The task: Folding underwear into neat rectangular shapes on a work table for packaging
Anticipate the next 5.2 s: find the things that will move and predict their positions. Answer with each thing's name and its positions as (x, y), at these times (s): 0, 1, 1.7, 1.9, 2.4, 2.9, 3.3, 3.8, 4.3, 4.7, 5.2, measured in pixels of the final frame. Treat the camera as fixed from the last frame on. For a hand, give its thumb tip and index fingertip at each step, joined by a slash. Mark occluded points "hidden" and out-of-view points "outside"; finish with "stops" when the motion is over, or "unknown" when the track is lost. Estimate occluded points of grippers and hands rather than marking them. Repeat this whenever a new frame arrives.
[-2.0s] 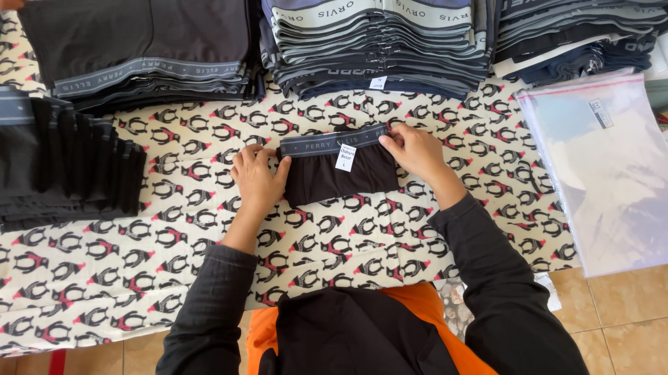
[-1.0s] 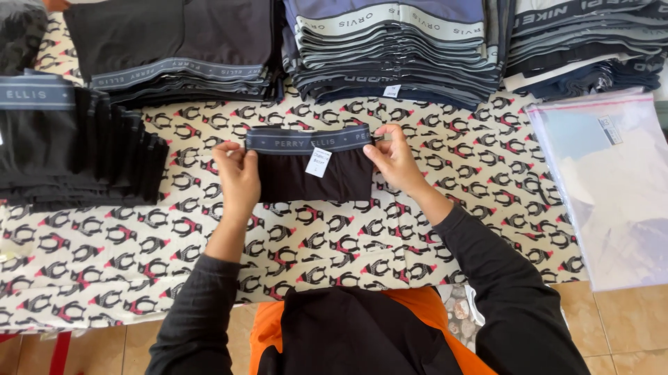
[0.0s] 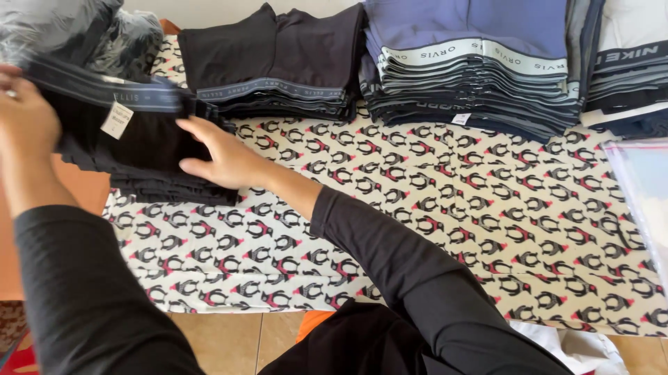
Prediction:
black Perry Ellis boxer briefs: (117, 123) (136, 128) (147, 124) stops
black Perry Ellis boxer briefs: (271, 54) (271, 54) (273, 52) (278, 55) (371, 95) (430, 169) (437, 111) (408, 184) (409, 200) (401, 203) (401, 201)
left hand: (16, 79)/(22, 72) (132, 83)/(116, 66) (228, 153)/(260, 114) (360, 322)/(389, 316) (328, 145)/(341, 121) (331, 106)/(339, 104) (330, 135)/(346, 134) (337, 245)/(342, 244) (363, 219)/(353, 211) (358, 158)/(345, 151) (349, 152)/(338, 149)
right hand: (183, 165)/(179, 120) (236, 146)/(231, 112) (341, 89)/(340, 92) (348, 86)/(345, 90) (487, 82)/(476, 93) (607, 68)/(586, 87) (583, 108)/(566, 115) (514, 227)/(502, 227) (493, 206)/(488, 206) (437, 137)/(430, 133) (427, 141)/(427, 132)

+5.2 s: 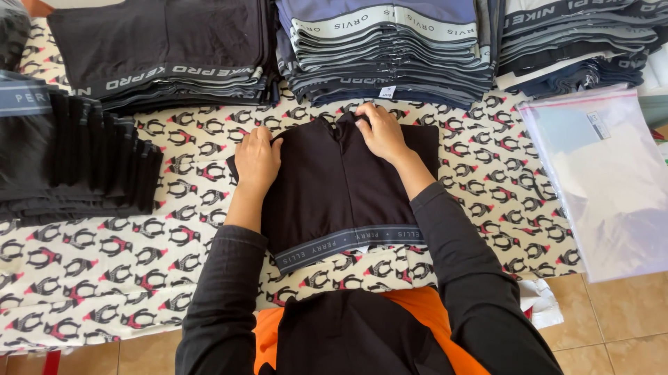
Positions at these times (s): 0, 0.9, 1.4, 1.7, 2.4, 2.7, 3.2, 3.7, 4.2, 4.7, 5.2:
black Perry Ellis boxer briefs: (340, 187) (342, 178) (343, 177) (344, 175) (342, 173) (342, 173) (342, 173) (342, 173) (341, 172) (326, 173) (321, 174)
left hand: (281, 142)/(268, 140) (253, 144)/(228, 150) (245, 144)/(217, 151) (255, 151)/(235, 139) (347, 228)/(345, 234) (361, 241)/(348, 232) (367, 226)/(379, 199) (371, 228)/(376, 202) (382, 231)/(394, 205) (382, 231)/(392, 207) (379, 230)/(379, 214)
right hand: (358, 123)/(357, 114) (399, 131)/(417, 124) (414, 129)/(432, 123) (417, 131)/(424, 112) (361, 221)/(349, 178) (362, 224)/(347, 180) (366, 185)/(359, 150) (407, 152)/(399, 132) (430, 125)/(439, 115) (374, 111)/(377, 99) (366, 121)/(367, 107)

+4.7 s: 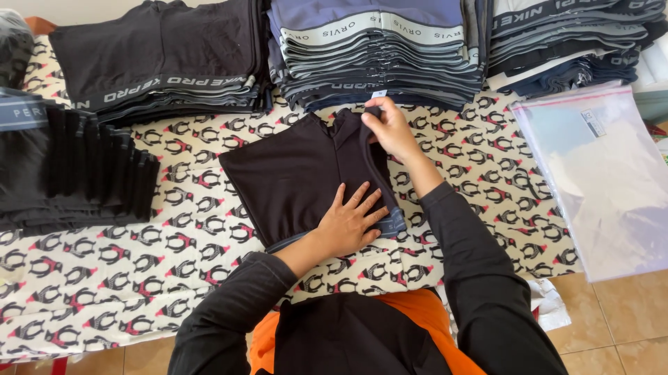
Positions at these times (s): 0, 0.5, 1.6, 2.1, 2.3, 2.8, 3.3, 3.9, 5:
left hand: (378, 233)/(388, 209) (376, 232)/(375, 216) (377, 229)/(376, 230) (378, 236)/(377, 234) (380, 236)/(376, 233) (380, 238)/(378, 234) (379, 238)/(385, 225) (379, 239)/(381, 224) (342, 185)/(337, 158)
right hand: (368, 114)/(370, 102) (359, 124)/(360, 110) (382, 118)/(380, 114) (376, 115)/(375, 112) (370, 123)/(367, 113) (344, 140)/(344, 139) (332, 157)/(332, 134) (356, 149)/(356, 120) (330, 205)/(331, 171)

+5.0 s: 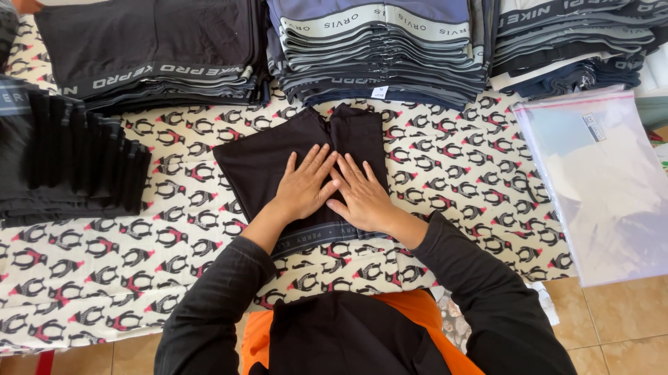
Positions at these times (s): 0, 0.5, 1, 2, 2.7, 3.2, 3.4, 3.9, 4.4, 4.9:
black Perry Ellis boxer briefs: (313, 177) (313, 177) (313, 177) (309, 179) (338, 178) stops
left hand: (340, 182)/(335, 155) (324, 159)/(315, 133) (311, 201)/(303, 172) (234, 147)/(220, 142) (330, 123)/(321, 117) (334, 128)/(326, 118) (330, 124)/(325, 117) (336, 121)/(331, 115) (337, 167)/(333, 151) (354, 205)/(344, 175)
right hand: (327, 203)/(329, 167) (323, 220)/(319, 181) (325, 228)/(304, 218) (326, 230)/(308, 213) (332, 228)/(340, 217) (331, 216)/(328, 219) (338, 217)/(339, 222) (347, 221)/(344, 225) (357, 175)/(348, 175) (366, 125)/(363, 116)

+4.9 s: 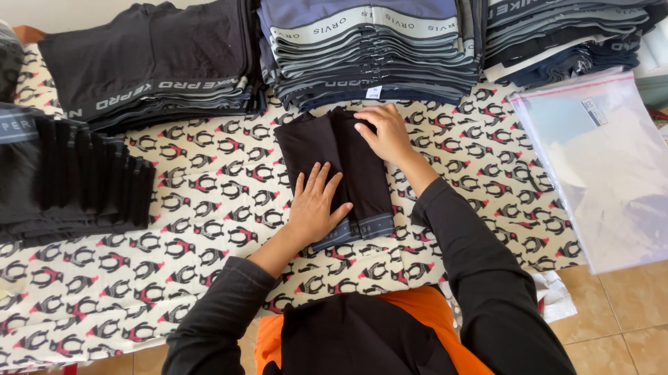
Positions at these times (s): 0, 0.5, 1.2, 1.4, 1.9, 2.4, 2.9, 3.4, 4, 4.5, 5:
left hand: (352, 205)/(340, 175) (352, 207)/(340, 177) (336, 210)/(338, 199) (350, 240)/(340, 220) (341, 243)/(338, 233) (344, 245)/(342, 238) (350, 237)/(344, 240) (322, 224)/(324, 220) (319, 255)/(317, 239) (334, 225)/(330, 179) (337, 161)/(323, 123)
right hand: (358, 125)/(355, 116) (365, 122)/(367, 117) (349, 208)/(355, 208) (357, 223)/(356, 220) (365, 229)/(362, 224) (362, 229)/(361, 225) (356, 231)/(365, 221) (348, 229)/(361, 220) stops

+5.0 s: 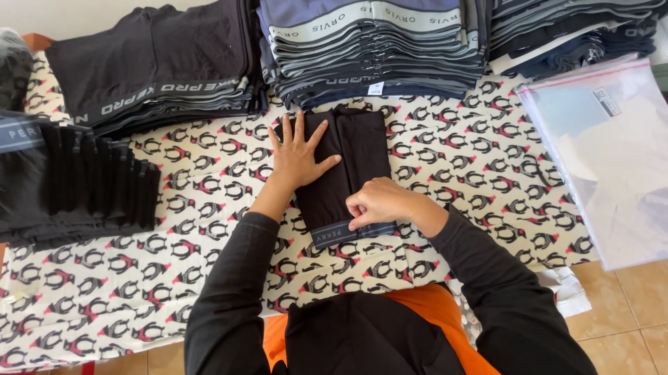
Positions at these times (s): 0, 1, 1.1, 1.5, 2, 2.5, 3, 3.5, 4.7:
left hand: (340, 159)/(325, 122) (371, 236)/(371, 199) (371, 236)/(371, 200) (372, 242)/(371, 200) (370, 245)/(370, 206) (369, 243)/(371, 215) (370, 242)/(372, 214) (370, 242)/(372, 214) (368, 243)/(381, 216)
right hand: (351, 231)/(364, 218) (373, 125)/(386, 130) (378, 122)/(386, 128) (372, 148)/(381, 139) (391, 238)/(388, 220) (376, 213)/(385, 213) (349, 163)/(343, 135) (347, 128)/(342, 115) (318, 163)/(308, 140)

